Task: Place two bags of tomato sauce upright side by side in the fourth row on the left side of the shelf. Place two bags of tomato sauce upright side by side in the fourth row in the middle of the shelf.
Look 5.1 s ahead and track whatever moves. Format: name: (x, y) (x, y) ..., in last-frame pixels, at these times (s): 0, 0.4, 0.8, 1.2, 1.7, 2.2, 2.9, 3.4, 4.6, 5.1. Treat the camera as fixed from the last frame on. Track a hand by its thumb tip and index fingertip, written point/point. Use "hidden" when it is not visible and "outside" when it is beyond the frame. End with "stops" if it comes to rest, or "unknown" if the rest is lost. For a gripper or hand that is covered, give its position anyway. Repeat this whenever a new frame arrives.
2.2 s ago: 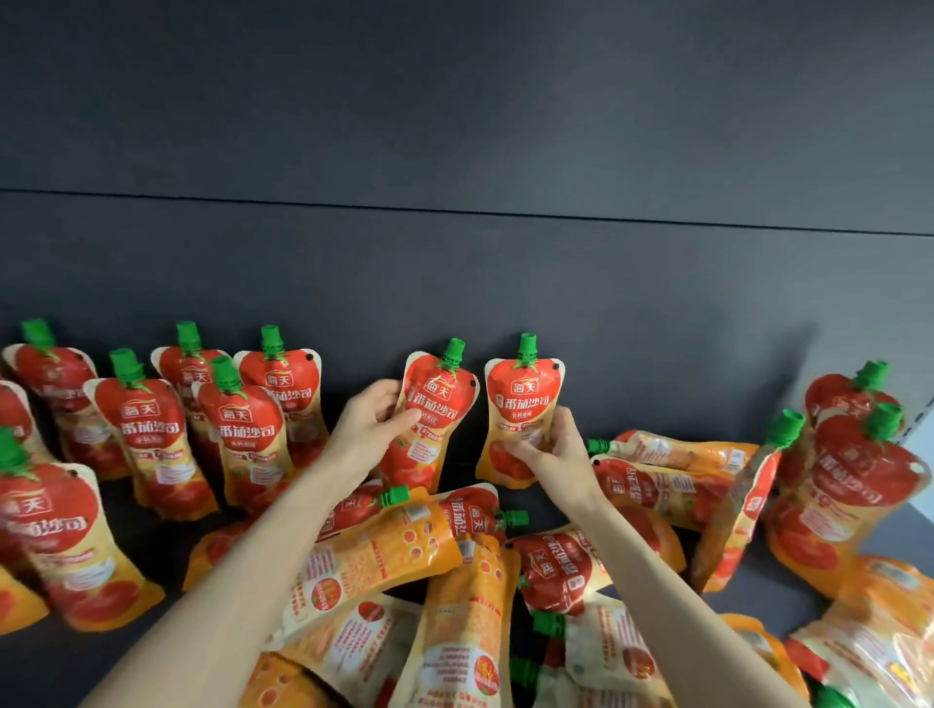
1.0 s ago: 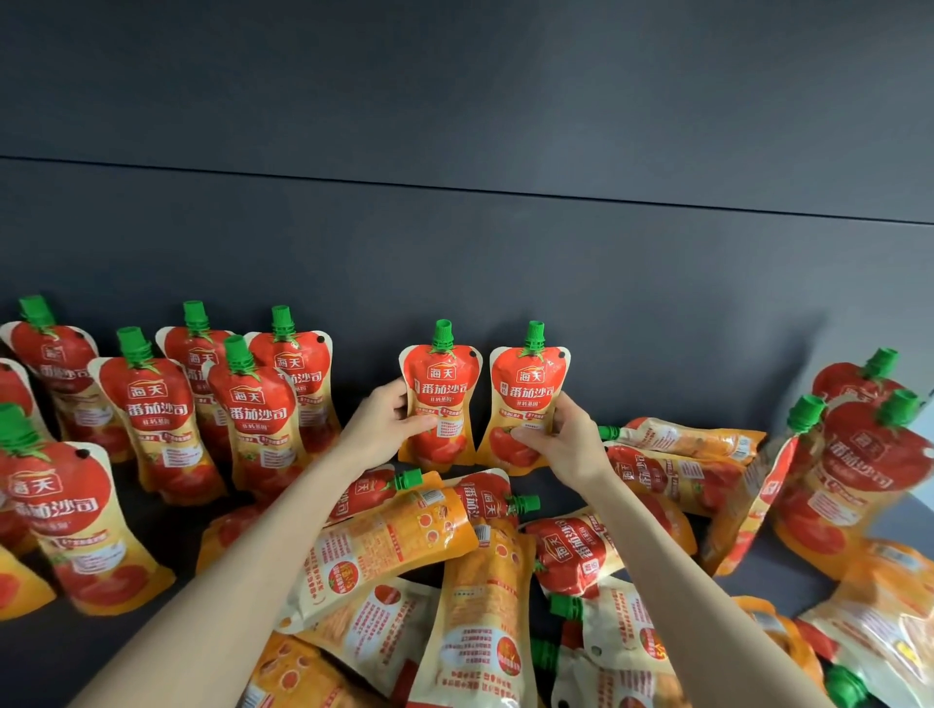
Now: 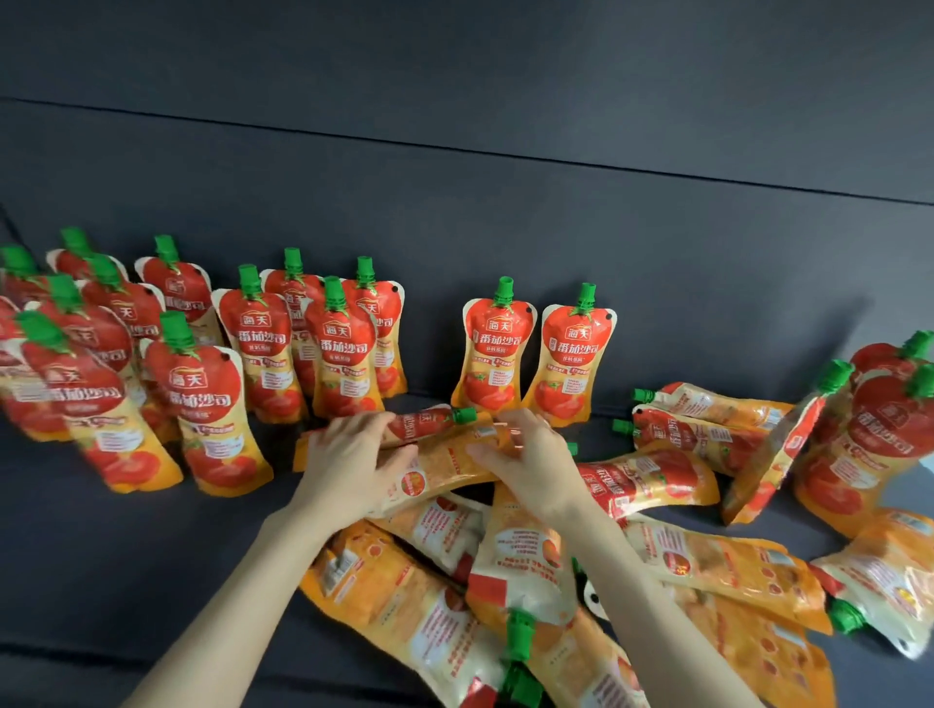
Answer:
tomato sauce pouch with green cap: (397, 429) (341, 442) (346, 445) (322, 443) (346, 483) (341, 446) (35, 483) (28, 477) (105, 470) (105, 470)
tomato sauce pouch with green cap: (438, 463) (431, 474) (437, 493) (474, 483) (506, 484) (510, 415) (267, 455) (217, 468) (210, 467) (210, 467)
tomato sauce pouch with green cap: (525, 555) (525, 555) (525, 555) (525, 555) (525, 555) (525, 555) (525, 555) (525, 555) (525, 555) (530, 531)
left hand: (414, 440)/(396, 407) (396, 436)/(404, 417) (408, 453)/(388, 400) (411, 441)/(388, 397) (429, 448)/(399, 413) (402, 409)/(387, 364) (124, 447)/(118, 400) (104, 511)/(84, 450) (350, 570)/(359, 561) (534, 537)/(510, 514)
right hand: (470, 441)/(487, 412) (446, 455)/(479, 422) (449, 484)/(481, 449) (501, 455)/(527, 423) (485, 509)/(517, 453) (530, 414)/(519, 424) (251, 462)/(277, 417) (199, 508)/(234, 447) (483, 573)/(466, 558) (538, 528)/(542, 499)

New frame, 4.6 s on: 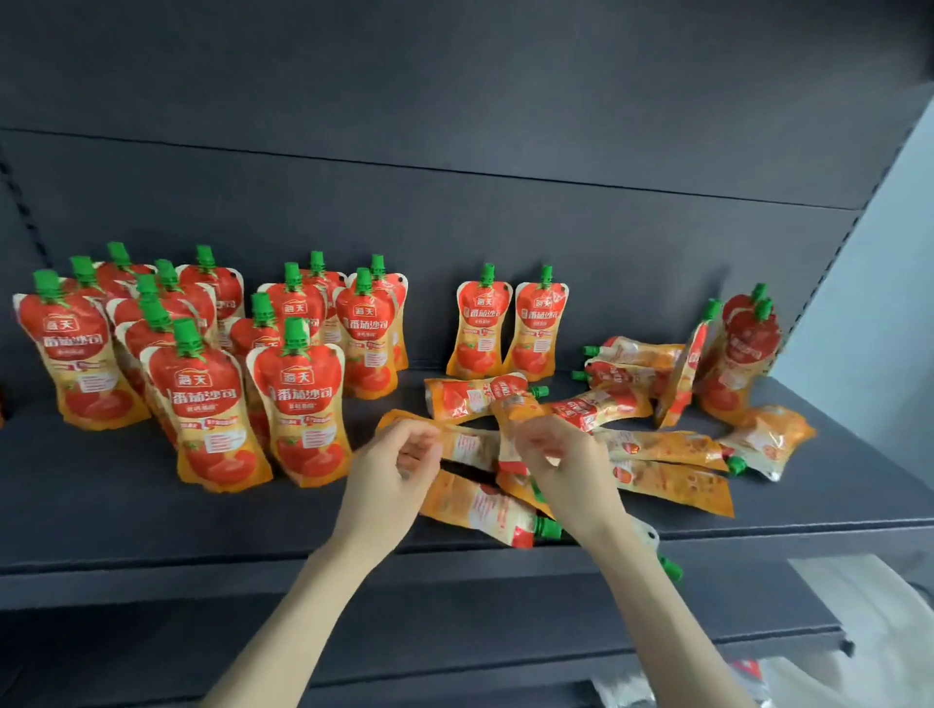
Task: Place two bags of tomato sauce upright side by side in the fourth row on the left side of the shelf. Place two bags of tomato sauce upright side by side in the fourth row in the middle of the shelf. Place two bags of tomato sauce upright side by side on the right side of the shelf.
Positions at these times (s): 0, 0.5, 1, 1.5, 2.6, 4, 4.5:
tomato sauce pouch with green cap: (515, 416) (538, 433) (545, 371) (546, 351) (523, 340) stops
tomato sauce pouch with green cap: (470, 397) (470, 397) (470, 397) (472, 398) (457, 344) (453, 355) (453, 355)
left hand: (439, 445)/(446, 436) (543, 433)/(522, 425) (518, 336)/(520, 365) (480, 397)/(459, 369) (464, 360)/(453, 332) (456, 362)/(433, 340) (634, 367)/(630, 361)
right hand: (524, 438)/(510, 432) (544, 427)/(541, 413) (547, 381)/(541, 362) (554, 345)/(547, 338) (519, 355)/(524, 335) (545, 352)/(547, 338) (698, 362)/(687, 359)

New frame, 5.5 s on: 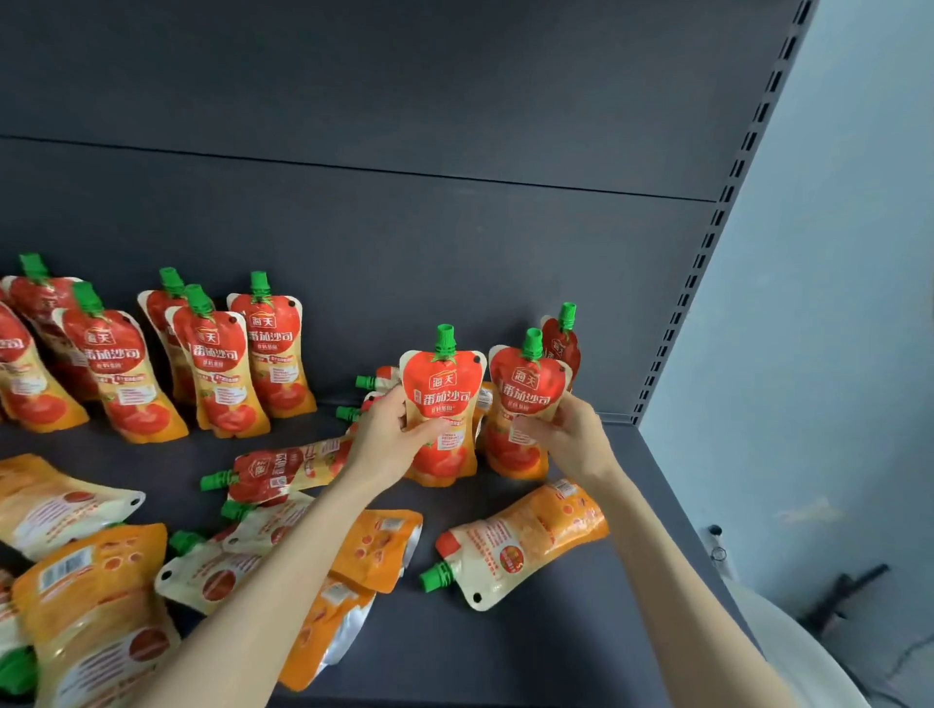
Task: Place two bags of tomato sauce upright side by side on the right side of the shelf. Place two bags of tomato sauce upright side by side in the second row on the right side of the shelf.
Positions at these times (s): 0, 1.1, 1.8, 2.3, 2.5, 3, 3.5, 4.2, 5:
tomato sauce pouch with green cap: (441, 413) (491, 416) (516, 394) (517, 392) (506, 388) (528, 391) (533, 384) (538, 373) (538, 373)
tomato sauce pouch with green cap: (521, 409) (572, 410) (611, 384) (614, 356) stops
tomato sauce pouch with green cap: (560, 350) (560, 350) (560, 350) (560, 350) (560, 350) (605, 405) (610, 411) (618, 403) (618, 403)
left hand: (451, 419)/(437, 390) (494, 436)/(487, 410) (523, 408)/(506, 390) (522, 407)/(506, 384) (517, 401)/(500, 376) (530, 405)/(514, 381) (530, 404)/(520, 376) (523, 406)/(497, 367) (506, 564)/(485, 522)
right hand: (516, 419)/(517, 399) (559, 429)/(568, 401) (597, 404)/(609, 384) (600, 392)/(615, 387) (559, 391)/(569, 381) (619, 418)/(615, 415) (602, 426)/(608, 403) (613, 439)/(637, 419) (518, 579)/(522, 491)

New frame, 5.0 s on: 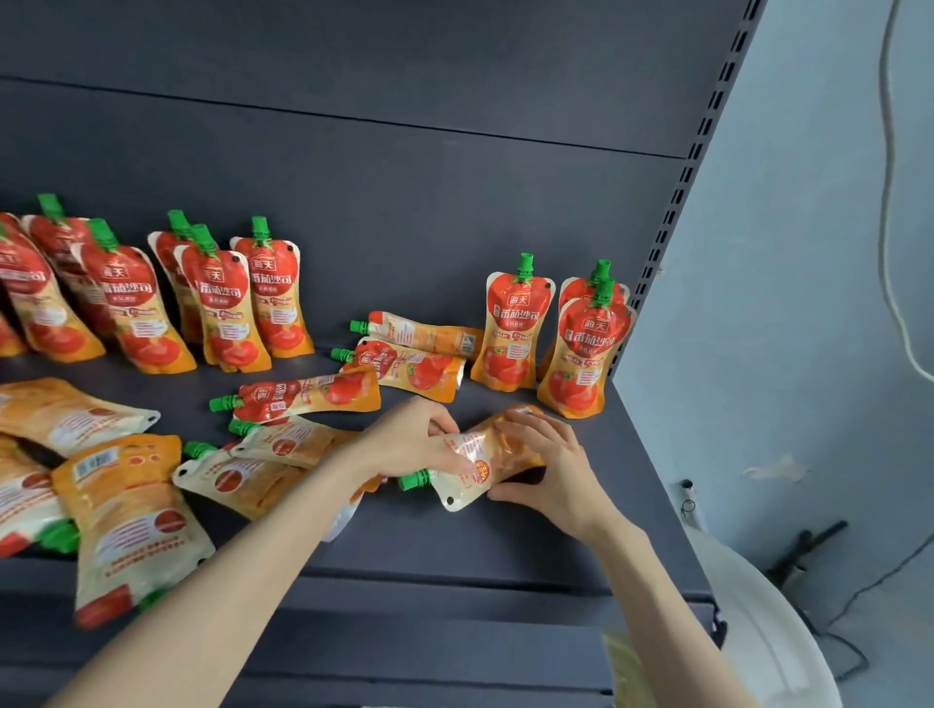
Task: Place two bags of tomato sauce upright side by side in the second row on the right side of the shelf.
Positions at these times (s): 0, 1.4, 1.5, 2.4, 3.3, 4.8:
tomato sauce pouch with green cap: (489, 454) (466, 358) (464, 358) (562, 402) (576, 400) (583, 382)
tomato sauce pouch with green cap: (420, 334) (371, 291) (361, 282) (466, 399) (486, 386) (507, 365)
left hand: (476, 470)/(461, 440) (358, 258)/(357, 253) (350, 240)/(345, 229) (484, 390)/(482, 371) (507, 407)/(483, 359) (503, 395)/(476, 358)
right hand: (487, 486)/(494, 415) (451, 379)/(460, 365) (452, 379)/(458, 366) (558, 429)/(554, 413) (566, 427)/(569, 410) (570, 428)/(597, 394)

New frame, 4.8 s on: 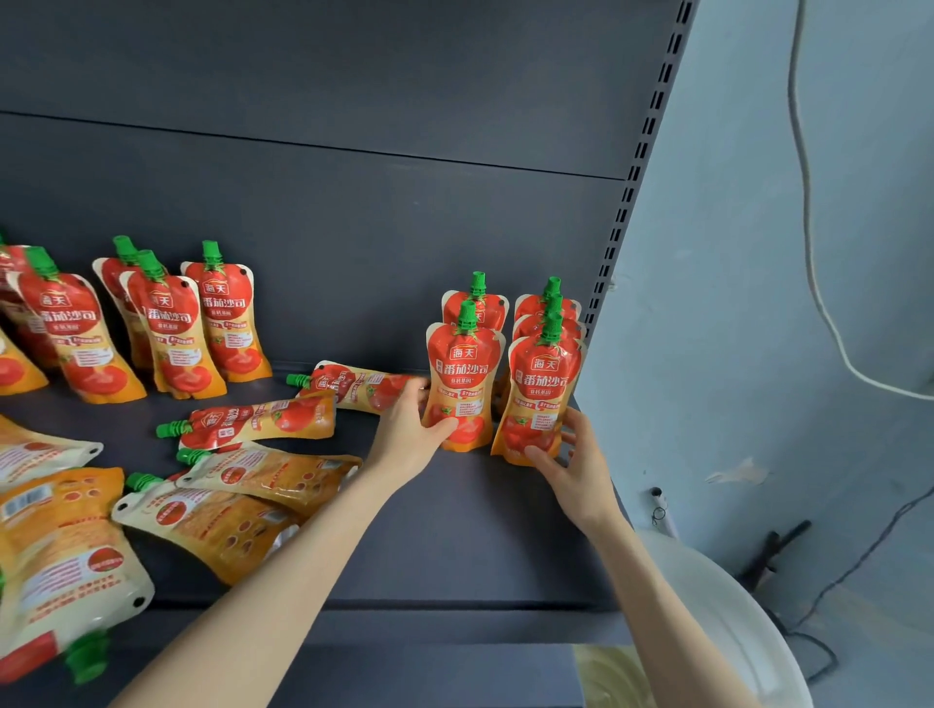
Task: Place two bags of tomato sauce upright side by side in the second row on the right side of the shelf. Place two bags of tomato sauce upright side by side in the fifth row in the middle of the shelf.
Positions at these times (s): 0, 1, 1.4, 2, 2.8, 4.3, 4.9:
tomato sauce pouch with green cap: (258, 422) (258, 422) (254, 417) (207, 382) (220, 354) (223, 320) (223, 320)
tomato sauce pouch with green cap: (360, 388) (360, 388) (352, 386) (348, 391) (332, 354) (316, 331) (316, 331)
left hand: (459, 412)/(432, 376) (252, 419)/(253, 397) (235, 425)/(241, 387) (199, 401)/(216, 351) (251, 373)/(245, 340) (242, 370)/(231, 333) (203, 526)/(172, 520)
right hand: (526, 443)/(552, 408) (337, 388)/(345, 378) (355, 376)/(376, 363) (341, 379)/(371, 385) (323, 374)/(340, 345) (323, 378)/(369, 351) (280, 509)/(300, 475)

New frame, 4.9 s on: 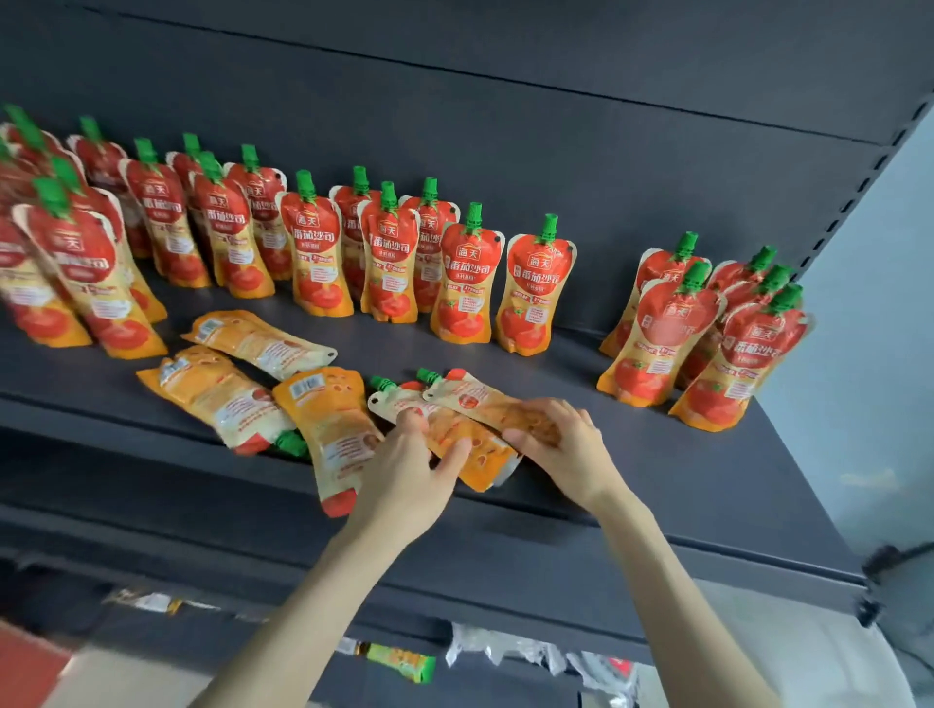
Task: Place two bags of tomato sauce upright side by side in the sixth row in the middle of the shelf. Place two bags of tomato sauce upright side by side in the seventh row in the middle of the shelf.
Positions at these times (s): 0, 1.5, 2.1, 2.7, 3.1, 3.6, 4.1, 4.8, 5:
tomato sauce pouch with green cap: (492, 407) (495, 368) (531, 345) (547, 333) (553, 333) stops
tomato sauce pouch with green cap: (450, 436) (431, 368) (460, 331) (469, 319) stops
tomato sauce pouch with green cap: (339, 434) (339, 434) (339, 434) (339, 434) (339, 434) (339, 434) (339, 434) (351, 452) (350, 445)
left hand: (465, 429)/(429, 420) (423, 354)/(439, 355) (477, 328)/(462, 292) (468, 351)/(462, 313) (464, 351)/(461, 312) (462, 353)/(452, 314) (393, 370)/(393, 346) (260, 351)/(272, 319) (255, 353)/(270, 345)
right hand: (507, 427)/(515, 402) (486, 378)/(491, 368) (515, 355)/(531, 331) (525, 370)/(546, 349) (533, 371)/(552, 347) (533, 377)/(564, 345) (510, 392)/(511, 379) (286, 375)/(329, 348) (289, 374)/(343, 349)

